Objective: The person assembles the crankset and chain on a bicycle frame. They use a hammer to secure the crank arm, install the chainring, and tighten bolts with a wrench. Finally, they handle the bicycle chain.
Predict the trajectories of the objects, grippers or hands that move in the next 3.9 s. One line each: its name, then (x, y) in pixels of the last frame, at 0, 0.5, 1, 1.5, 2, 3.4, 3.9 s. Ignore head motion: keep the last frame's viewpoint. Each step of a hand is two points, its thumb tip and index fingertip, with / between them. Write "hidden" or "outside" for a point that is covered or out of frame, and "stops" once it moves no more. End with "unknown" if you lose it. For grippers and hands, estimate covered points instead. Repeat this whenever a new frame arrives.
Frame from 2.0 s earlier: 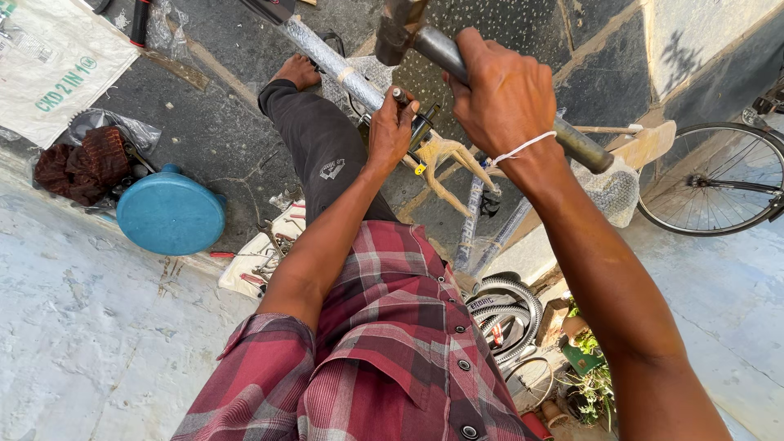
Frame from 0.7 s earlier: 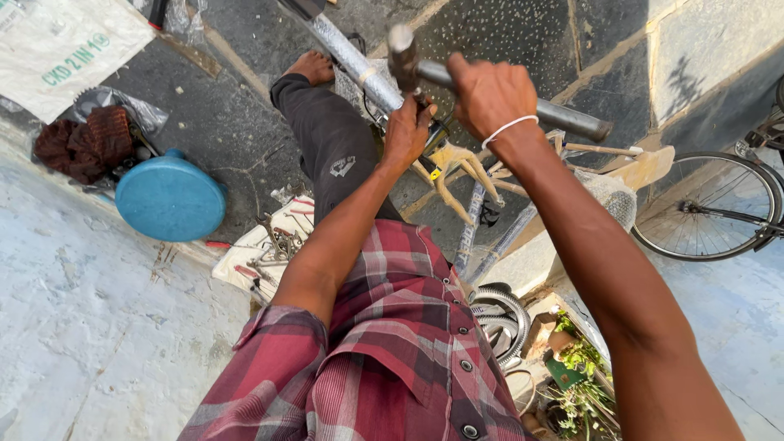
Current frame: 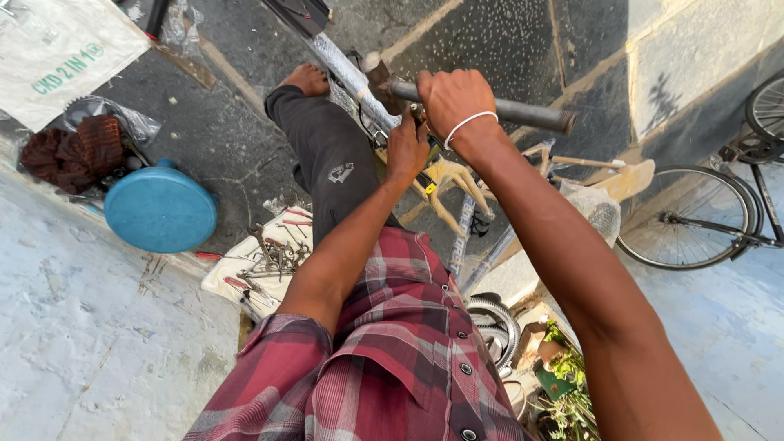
steel-handled hammer: (456, 102) (474, 49) (459, 76) (474, 88) (481, 94) (469, 108) (442, 68)
left hand: (423, 124)/(411, 104) (424, 122)/(406, 106) (424, 125)/(411, 110) (425, 124)/(415, 116) stops
right hand: (432, 89)/(435, 80) (440, 22)/(451, 23) (443, 70)/(441, 62) (457, 89)/(457, 72) (462, 89)/(460, 70) (455, 103)/(452, 88) (438, 68)/(437, 50)

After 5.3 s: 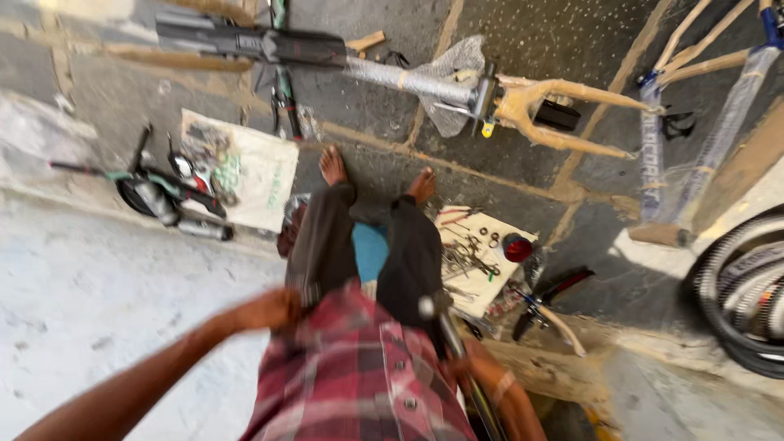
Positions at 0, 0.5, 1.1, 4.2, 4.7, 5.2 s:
steel-handled hammer: (453, 345) (416, 206) (382, 253) stops
dark brown cloth: (292, 227) hidden hidden (265, 293) (196, 316) (197, 312)
short metal punch: (306, 295) (277, 254) hidden hidden hidden hidden
left hand: (302, 318)/(300, 317) (282, 249)/(285, 236) (297, 251)/(292, 241) (295, 276)/(273, 257) (225, 292)/(209, 283) (298, 269)/(296, 265)
right hand: (448, 369)/(454, 365) (416, 221)/(423, 220) (405, 197)/(410, 197) unknown

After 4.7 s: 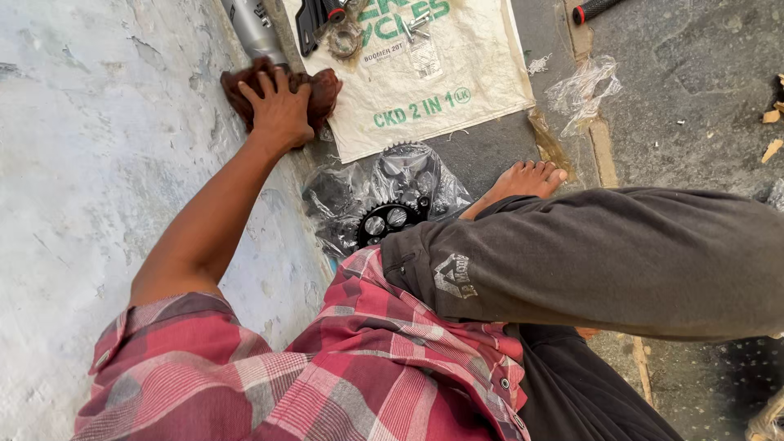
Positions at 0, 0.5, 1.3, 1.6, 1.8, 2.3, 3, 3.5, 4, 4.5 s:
black chainring with crank arm: (390, 224) (407, 222) hidden hidden outside outside outside outside outside hidden
dark brown cloth: (282, 100) (338, 119) stops
dark metal wrench: hidden hidden hidden hidden hidden (616, 428) outside stops
left hand: (303, 124)/(303, 87) (408, 220)/(402, 209) outside unknown

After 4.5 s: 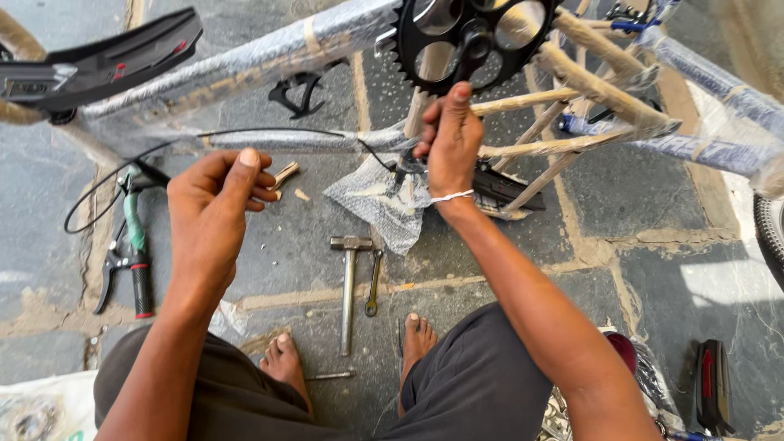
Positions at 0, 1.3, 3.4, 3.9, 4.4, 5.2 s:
black chainring with crank arm: (472, 27) (457, 13) hidden hidden hidden (406, 37)
silver cotter pin: hidden hidden hidden outside outside (348, 218)
left hand: (250, 154)/(267, 163) (293, 158)/(297, 170) outside outside outside (332, 211)/(339, 201)
right hand: (465, 96)/(429, 124) (452, 70)/(417, 100) unknown

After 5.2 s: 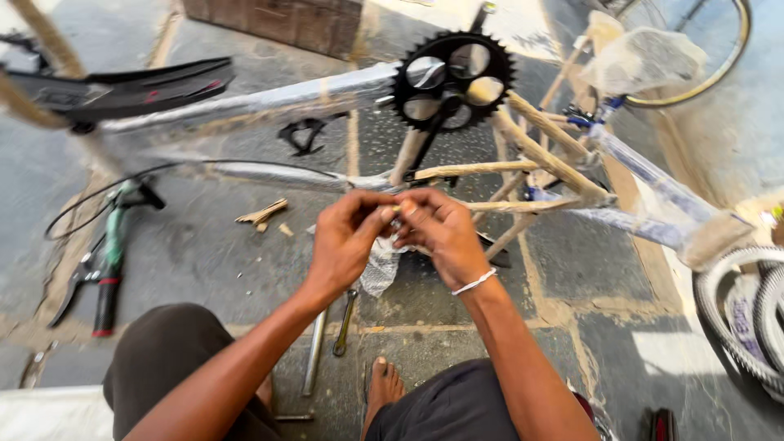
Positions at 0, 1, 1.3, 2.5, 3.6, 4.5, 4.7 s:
steel-handled hammer: (318, 333) (318, 333) (318, 333) (318, 333) (318, 333) (350, 306) (353, 306)
silver cotter pin: (394, 214) (370, 238) (376, 228) (476, 127) hidden hidden hidden
small metal nut: hidden hidden hidden (339, 232) (350, 243) (339, 217) (320, 218)
left hand: (388, 205)/(391, 200) (371, 214)/(382, 227) (368, 213)/(382, 223) (340, 199)/(351, 213) (351, 213)/(358, 225) (317, 177)/(340, 197) (302, 180)/(327, 197)
right hand: (407, 204)/(400, 200) (386, 231)/(381, 225) (389, 225)/(386, 221) (494, 132)/(493, 133) (470, 163)/(475, 155) (321, 338)/(337, 346) (331, 330)/(337, 337)

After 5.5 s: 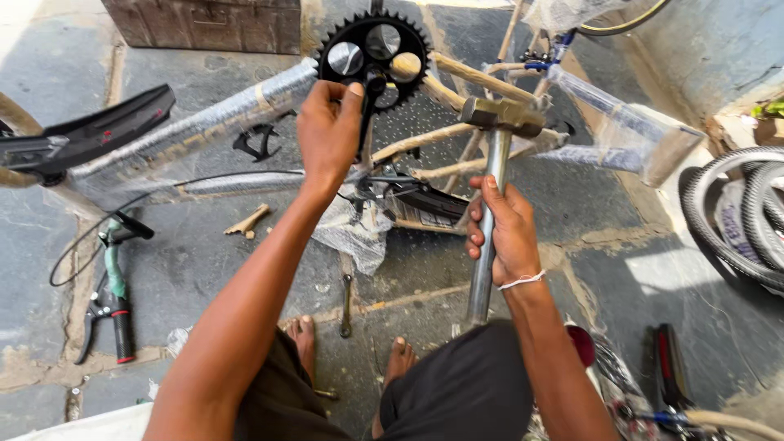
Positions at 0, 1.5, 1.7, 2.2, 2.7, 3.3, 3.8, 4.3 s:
steel-handled hammer: (494, 190) (432, 160) (532, 146) (461, 135) (400, 155) (533, 212) (445, 270) (400, 326)
black chainring with crank arm: (372, 64) (360, 88) (346, 87) (342, 86) (340, 85) (347, 84) (348, 71) (353, 76)
left hand: (360, 82)/(353, 98) (399, 136)/(394, 170) (402, 129)/(397, 165) (396, 128)/(394, 163) (397, 131)/(396, 165) (402, 129)/(400, 165) (336, 143)/(329, 165) (296, 108)/(272, 114)
right hand: (487, 186)/(474, 189) (405, 159)/(417, 137) (507, 146)/(520, 126) (433, 151)/(449, 117) (379, 162)/(391, 136) (415, 133)/(444, 89) (427, 263)/(424, 260) (395, 306)/(397, 315)

